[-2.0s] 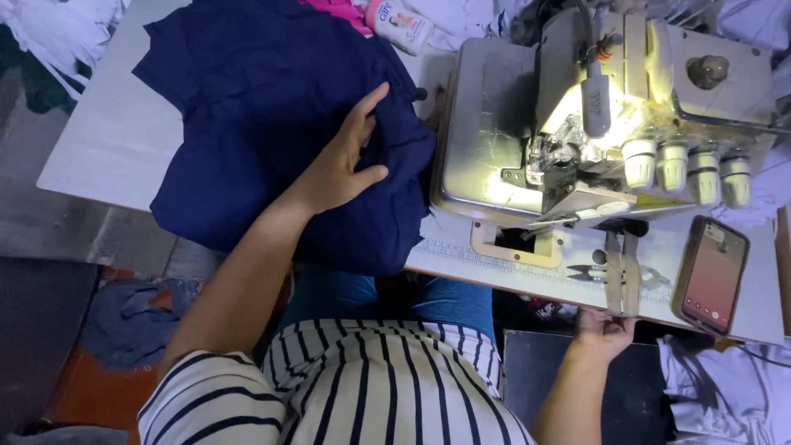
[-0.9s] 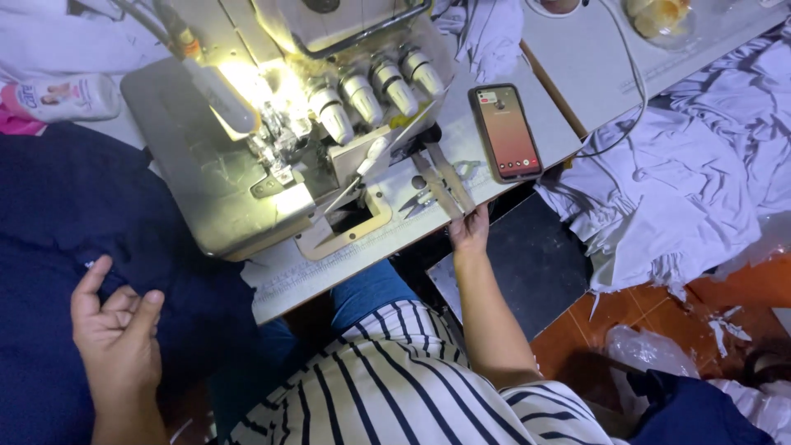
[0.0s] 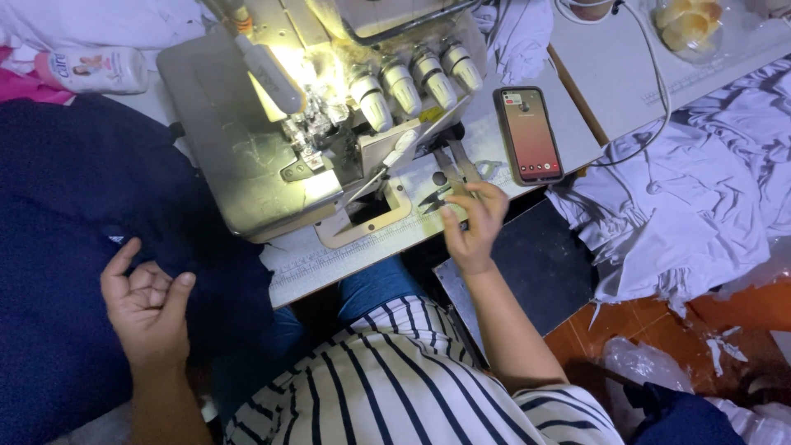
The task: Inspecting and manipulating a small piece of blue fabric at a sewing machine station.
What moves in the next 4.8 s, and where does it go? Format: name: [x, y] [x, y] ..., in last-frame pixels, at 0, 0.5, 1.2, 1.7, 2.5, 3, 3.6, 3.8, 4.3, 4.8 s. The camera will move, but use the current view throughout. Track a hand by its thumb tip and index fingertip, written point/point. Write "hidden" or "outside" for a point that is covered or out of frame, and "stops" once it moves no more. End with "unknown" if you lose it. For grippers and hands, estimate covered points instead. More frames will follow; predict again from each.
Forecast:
black thread snips: [445, 197] [445, 197] [445, 197] [445, 197] [463, 199] [496, 211] [512, 272] [485, 298] [551, 257] [503, 197]
navy blue garment: [99, 229] [99, 229] [99, 229] [99, 229] [99, 229] [50, 274] [201, 321] [377, 319] [445, 279] [430, 274]
left hand: [188, 275]/[136, 242] [203, 287]/[148, 258] [212, 285]/[169, 258] [197, 287]/[176, 278] [194, 287]/[178, 274] [207, 283]/[189, 263] [320, 328]/[251, 255] [396, 331]/[347, 244] [436, 354]/[451, 311] [470, 379]/[448, 377]
right hand: [446, 207]/[449, 199] [429, 200]/[431, 190] [429, 201]/[434, 178] [482, 195]/[464, 180] [511, 214]/[487, 186] [495, 216]/[502, 199] [504, 274]/[499, 262] [459, 317]/[462, 298] [499, 248]/[497, 243] [464, 192]/[462, 195]

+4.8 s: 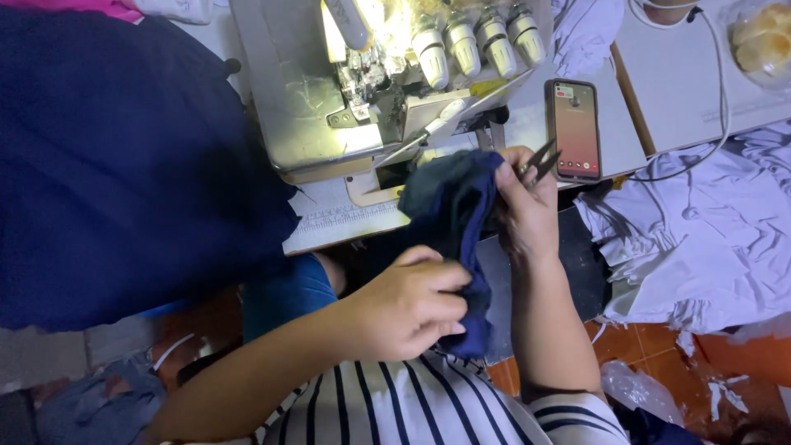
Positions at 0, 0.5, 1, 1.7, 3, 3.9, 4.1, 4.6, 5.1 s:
black thread snips: [536, 166] [537, 222] [520, 268] [512, 283] [547, 258] [503, 292] [519, 262] [473, 251] [516, 267]
navy blue garment: [451, 229] [429, 231] [414, 219] [449, 215] [435, 216] [425, 208] [424, 211] [427, 212] [437, 239]
left hand: [471, 329]/[450, 326] [455, 319]/[456, 202] [423, 284]/[435, 220] [458, 260]/[466, 227] [443, 260]/[445, 236] [455, 256]/[472, 249] [450, 253]/[451, 252] [452, 267]/[450, 261] [435, 238]/[419, 233]
right hand: [498, 159]/[495, 163] [535, 211]/[490, 200] [472, 271]/[494, 234] [489, 247]/[479, 249] [533, 265]/[538, 237] [475, 279]/[473, 275] [499, 274]/[501, 239] [469, 250]/[474, 244] [492, 252]/[483, 240]

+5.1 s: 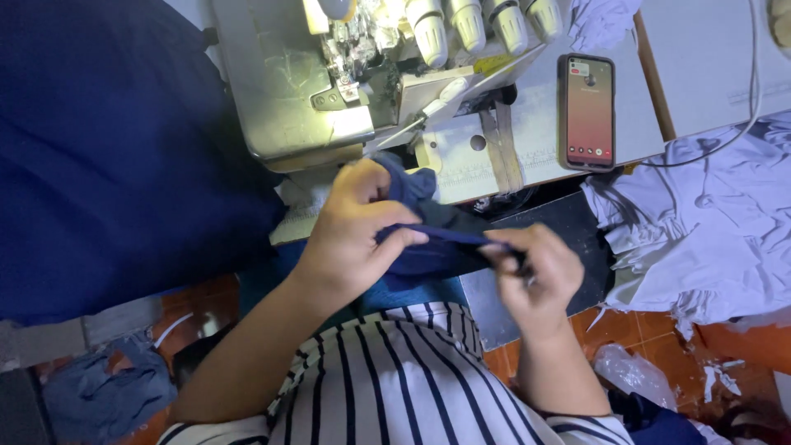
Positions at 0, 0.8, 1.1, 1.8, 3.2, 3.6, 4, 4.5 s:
black thread snips: [519, 262] [509, 278] [523, 235] [480, 249] [736, 258] [746, 303] hidden hidden
navy blue garment: [433, 232] [448, 238] [444, 243] [445, 239] [471, 298] [567, 300] [538, 283] [473, 355]
navy blue garment: [124, 161] [124, 161] [124, 161] [124, 161] [124, 161] [124, 161] [87, 169] [67, 190]
left hand: [431, 231]/[414, 225] [462, 249]/[448, 220] [443, 233]/[437, 193] [446, 233]/[443, 198] [373, 277]/[385, 287] [350, 308]/[360, 298] [274, 174]/[239, 170] [233, 209]/[233, 230]
right hand: [493, 245]/[484, 232] [467, 248]/[471, 251] [517, 258]/[506, 208] [468, 255]/[472, 251] [690, 235]/[699, 247] [719, 286]/[723, 291] [532, 282]/[526, 279] [492, 233]/[500, 234]

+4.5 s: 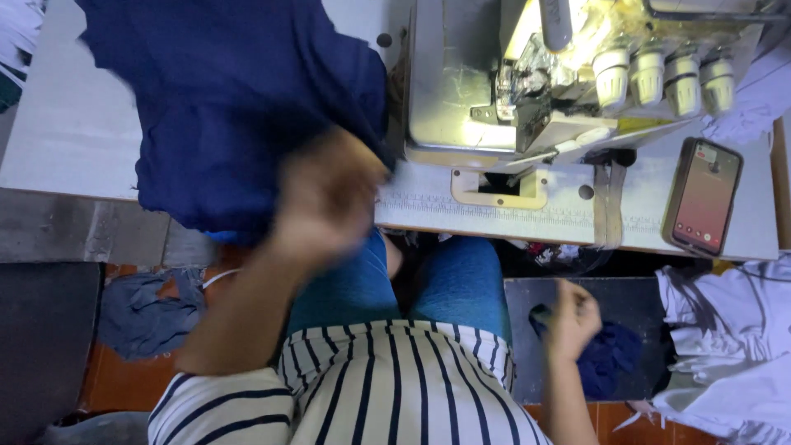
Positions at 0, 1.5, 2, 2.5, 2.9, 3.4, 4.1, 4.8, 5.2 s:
black thread snips: hidden [588, 294] [624, 302] [607, 318] [571, 314] [573, 303] [577, 308] [545, 285] [545, 288]
navy blue garment: [278, 117] [523, 253] [547, 287] [533, 265] [540, 256] [546, 250] [559, 244] [545, 235] [541, 242]
left hand: [378, 174]/[373, 190] [504, 313]/[510, 214] [513, 329]/[496, 346] [513, 276]/[530, 251] [524, 286]/[515, 229] [517, 277]/[524, 271] [521, 279]/[533, 228] [517, 270]/[519, 198] [516, 280]/[520, 212]
right hand: [562, 281]/[570, 285] [541, 283]/[557, 277] [598, 283]/[595, 262] [579, 292]/[590, 282] [548, 289]/[547, 298] [563, 309]/[578, 274] [563, 312]/[573, 275] [549, 290]/[542, 268] [532, 292]/[535, 278]

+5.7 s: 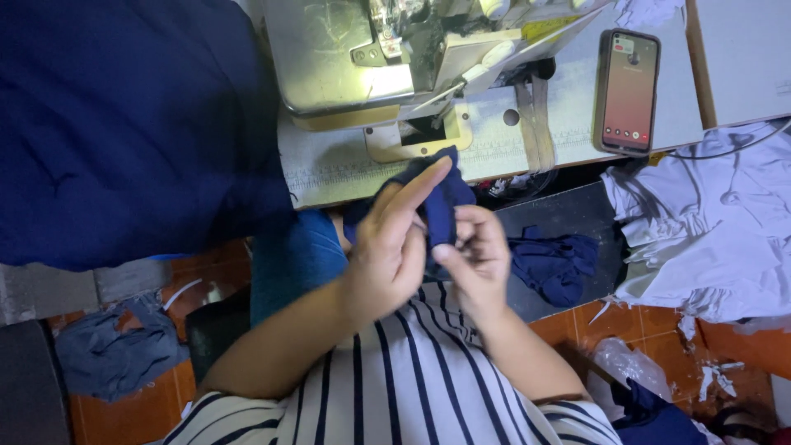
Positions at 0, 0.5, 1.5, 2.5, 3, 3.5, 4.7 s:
black thread snips: [518, 236] [555, 240] [524, 236] [496, 235] stops
navy blue garment: [435, 200] [456, 256] [453, 224] [461, 207] [459, 207] [463, 208] [456, 210]
left hand: [408, 216]/[436, 172] [449, 244]/[448, 237] [436, 213]/[444, 171] [445, 207]/[453, 176] [445, 210]/[454, 178] [444, 208]/[453, 176] [444, 206]/[449, 172]
right hand: [441, 247]/[462, 214] [522, 230]/[513, 237] [521, 250]/[510, 210] [480, 235]/[487, 226] [482, 233]/[491, 220] [480, 239]/[484, 229] [476, 233]/[488, 210]

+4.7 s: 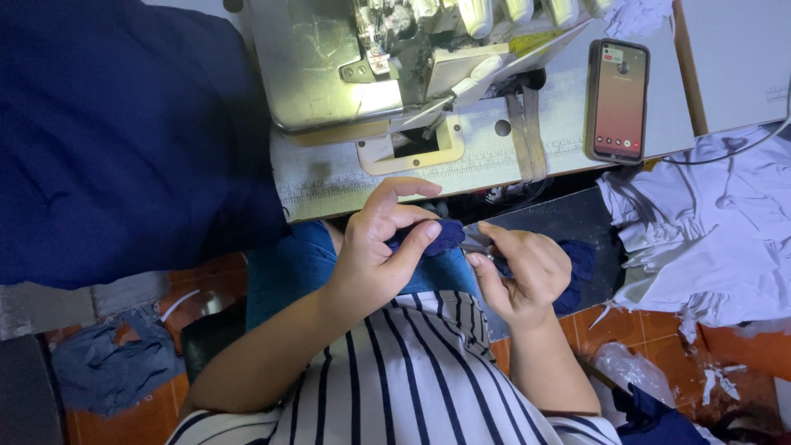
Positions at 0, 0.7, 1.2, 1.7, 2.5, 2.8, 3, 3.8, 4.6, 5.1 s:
black thread snips: [487, 250] [559, 245] [660, 250] hidden hidden hidden [369, 269] [508, 199] [665, 229] [564, 218]
navy blue garment: [440, 236] [482, 234] [518, 247] [527, 270] [541, 308] stops
navy blue garment: [130, 146] [130, 146] [130, 146] [130, 146] [201, 162] [235, 172] [229, 159] [401, 202] [465, 232] [479, 260]
left hand: [435, 224]/[439, 190] [430, 235]/[444, 215] [506, 423]/[535, 406] [209, 158]/[215, 153] [351, 249]/[359, 236] [199, 143]/[146, 97] [148, 61]/[97, 22] [298, 188]/[282, 155] [391, 183]/[399, 157] [492, 267]/[486, 233]
right hand: [468, 249]/[480, 225] [522, 225]/[544, 228] [611, 241]/[618, 243] unknown

